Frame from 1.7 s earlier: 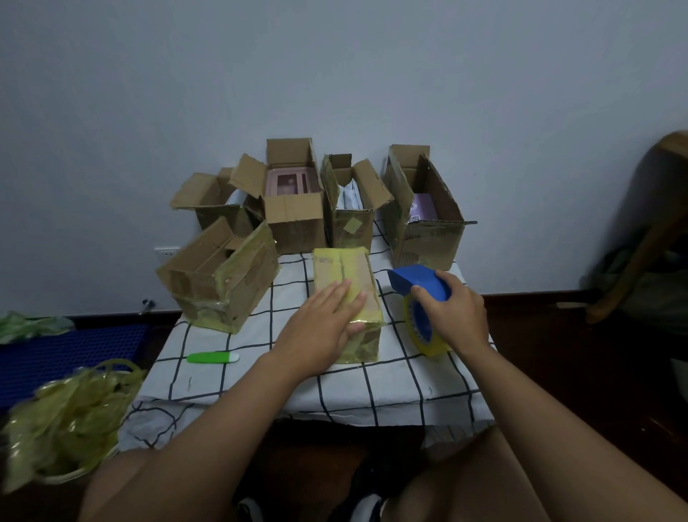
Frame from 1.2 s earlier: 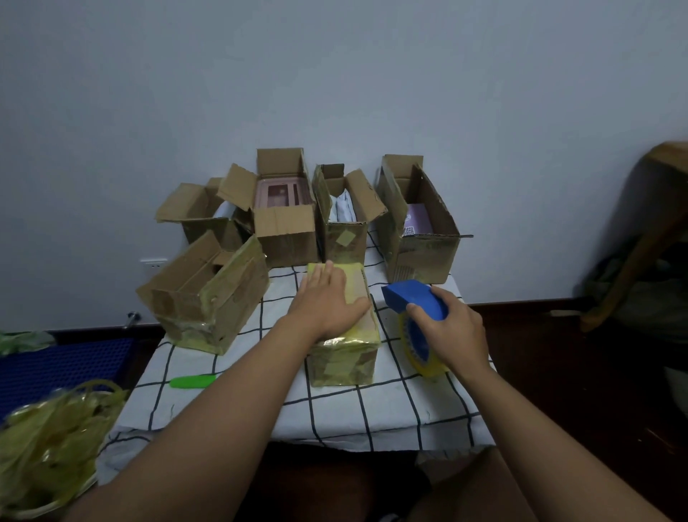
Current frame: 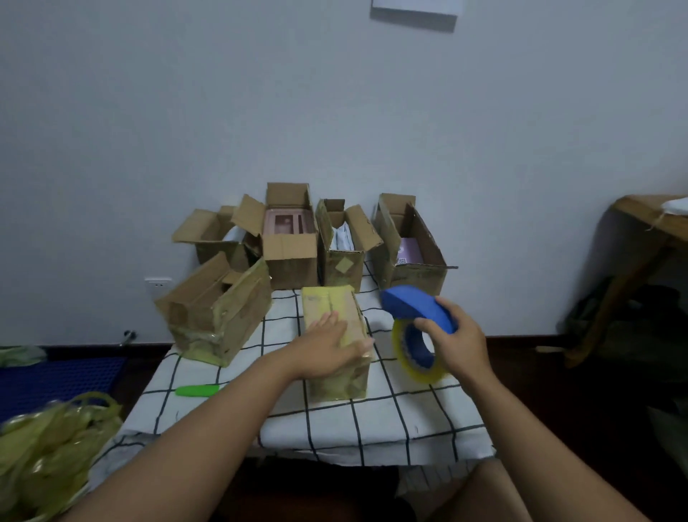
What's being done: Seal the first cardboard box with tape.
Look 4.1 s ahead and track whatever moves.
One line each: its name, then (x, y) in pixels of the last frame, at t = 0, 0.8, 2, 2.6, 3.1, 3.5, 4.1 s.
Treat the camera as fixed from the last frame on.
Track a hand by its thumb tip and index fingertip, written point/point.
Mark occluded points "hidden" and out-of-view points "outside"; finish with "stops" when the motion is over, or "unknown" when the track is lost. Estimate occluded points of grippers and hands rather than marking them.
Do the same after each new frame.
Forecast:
blue tape dispenser with yellow roll: (418, 327) (406, 300) (422, 306) (431, 328) (426, 339) (427, 338) (425, 348)
left hand: (368, 338)/(346, 315) (349, 241)/(344, 280) (314, 292)/(314, 303) (316, 335)/(317, 340) (311, 344)/(314, 348) (315, 343)/(313, 343) (345, 386)/(343, 339)
right hand: (418, 320)/(431, 300) (436, 281)/(408, 264) (440, 299)/(416, 268) (435, 315)/(418, 289) (427, 335)/(404, 303) (429, 333)/(406, 303) (430, 339)/(410, 316)

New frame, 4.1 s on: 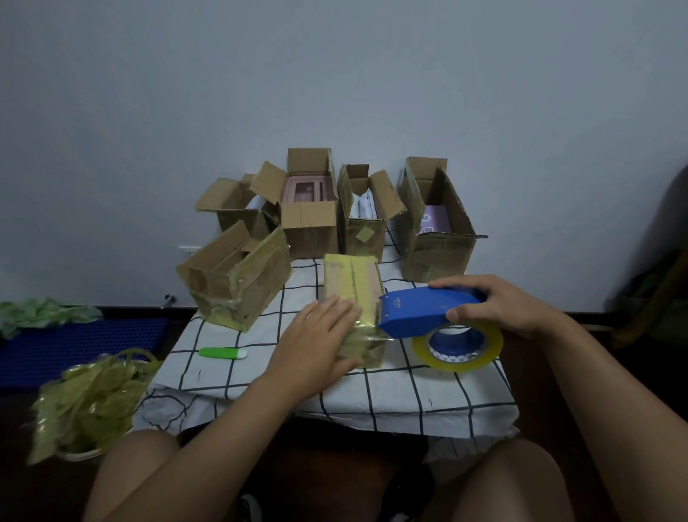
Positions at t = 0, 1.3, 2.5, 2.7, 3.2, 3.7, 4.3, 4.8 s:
small cardboard box with yellow tape: (354, 306) (340, 298) (340, 298) (339, 298) (339, 298) (336, 299) (340, 298) (341, 292)
blue tape dispenser with yellow roll: (441, 322) (434, 325) (435, 335) (432, 307) (412, 301) stops
left hand: (356, 357)/(356, 310) (335, 335)/(340, 311) (343, 346)/(352, 314) (356, 309)/(354, 311) (361, 317)/(354, 311) (360, 324)/(350, 312) (372, 325)/(356, 309) (387, 315)/(375, 303)
right hand: (447, 313)/(427, 288) (442, 332)/(421, 291) (416, 325)/(401, 303) (421, 298)/(422, 267) (406, 295)/(432, 272) (408, 298)/(434, 274) (409, 299)/(436, 275) (411, 303)/(438, 278)

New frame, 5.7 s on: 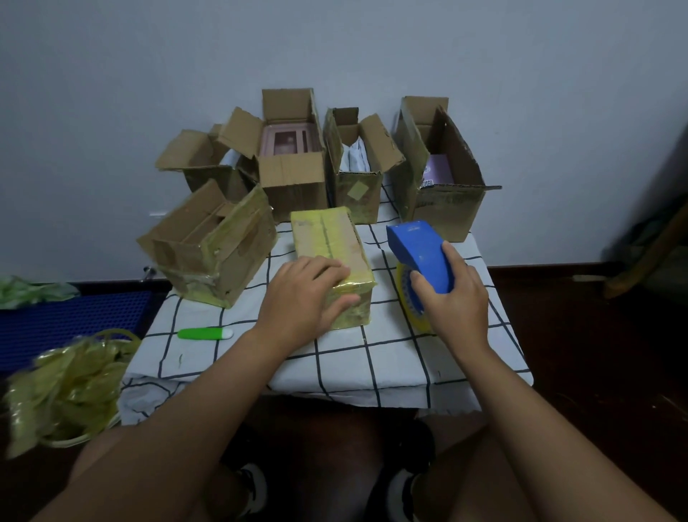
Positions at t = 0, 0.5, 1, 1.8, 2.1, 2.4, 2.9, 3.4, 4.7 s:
left hand: (353, 290)/(343, 270) (340, 282)/(340, 261) (350, 294)/(345, 265) (336, 288)/(340, 258) (333, 295)/(323, 251) (319, 302)/(302, 297) (336, 294)/(324, 299) (316, 283)/(322, 257) (325, 284)/(328, 274)

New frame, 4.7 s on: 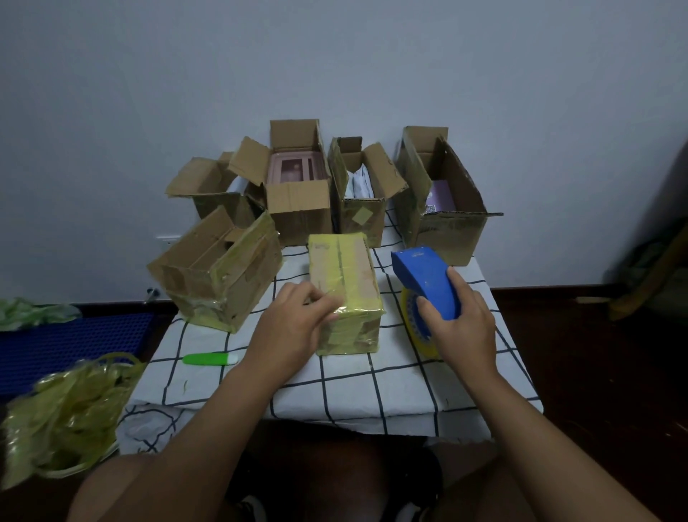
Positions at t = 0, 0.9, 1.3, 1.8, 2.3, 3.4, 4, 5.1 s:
small cardboard box with yellow tape: (345, 290) (345, 291) (344, 307) (339, 291) (338, 294) (338, 294) (338, 294) (325, 288)
blue tape dispenser with yellow roll: (426, 297) (432, 297) (472, 286) (456, 285) (436, 285) (428, 296) (419, 297) (393, 307)
left hand: (332, 310)/(336, 300) (356, 311)/(337, 301) (368, 315)/(353, 283) (317, 332)/(345, 299) (353, 248)/(364, 283) (309, 300)/(300, 299) (311, 304)/(302, 312) (319, 324)/(328, 299)
right hand: (424, 298)/(453, 267) (429, 298)/(461, 268) (478, 281)/(510, 258) (469, 277)/(487, 243) (475, 283)/(453, 229) (439, 296)/(404, 253) (428, 292)/(396, 254) (408, 315)/(387, 270)

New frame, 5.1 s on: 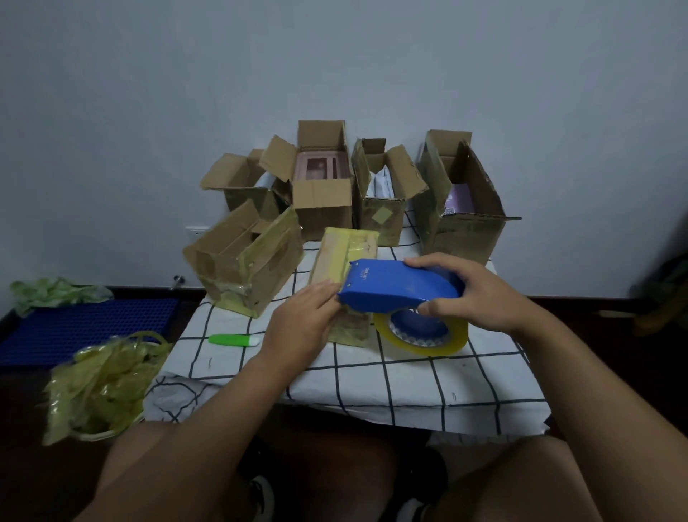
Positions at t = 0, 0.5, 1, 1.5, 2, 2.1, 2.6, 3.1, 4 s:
blue tape dispenser with yellow roll: (407, 299) (453, 312) (445, 314) (444, 307) (431, 284) (424, 287) stops
left hand: (335, 313)/(346, 290) (333, 325)/(361, 291) (345, 321)/(364, 289) (347, 322)/(369, 290) (348, 328)/(367, 288) (368, 329)/(372, 288) (378, 299)/(386, 283) (358, 309)/(378, 299) (378, 299)/(360, 286)
right hand: (421, 308)/(403, 265) (465, 319)/(437, 274) (450, 312)/(420, 278) (425, 303)/(403, 285) (428, 274)/(446, 244) (421, 281)/(443, 253) (422, 289)/(447, 260) stops

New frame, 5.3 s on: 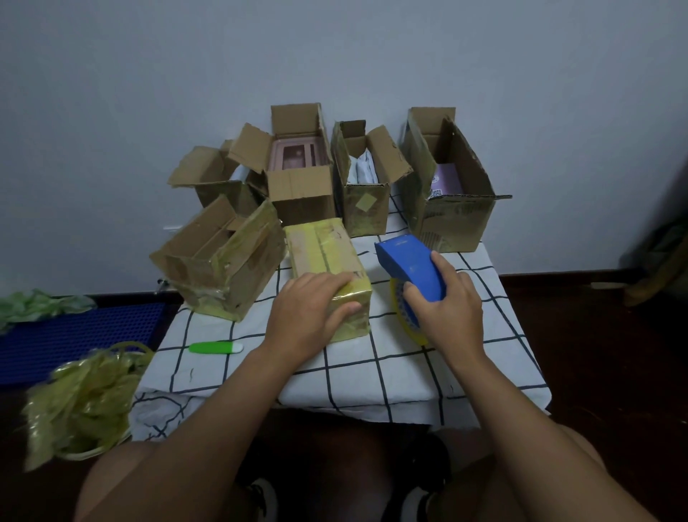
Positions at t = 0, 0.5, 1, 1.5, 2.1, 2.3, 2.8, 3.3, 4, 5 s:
left hand: (355, 300)/(350, 280) (347, 301)/(343, 284) (348, 308)/(346, 282) (331, 298)/(329, 284) (331, 307)/(327, 282) (332, 314)/(329, 288) (319, 302)/(318, 289) (319, 311)/(320, 295) (313, 319)/(304, 285) (310, 303)/(294, 295)

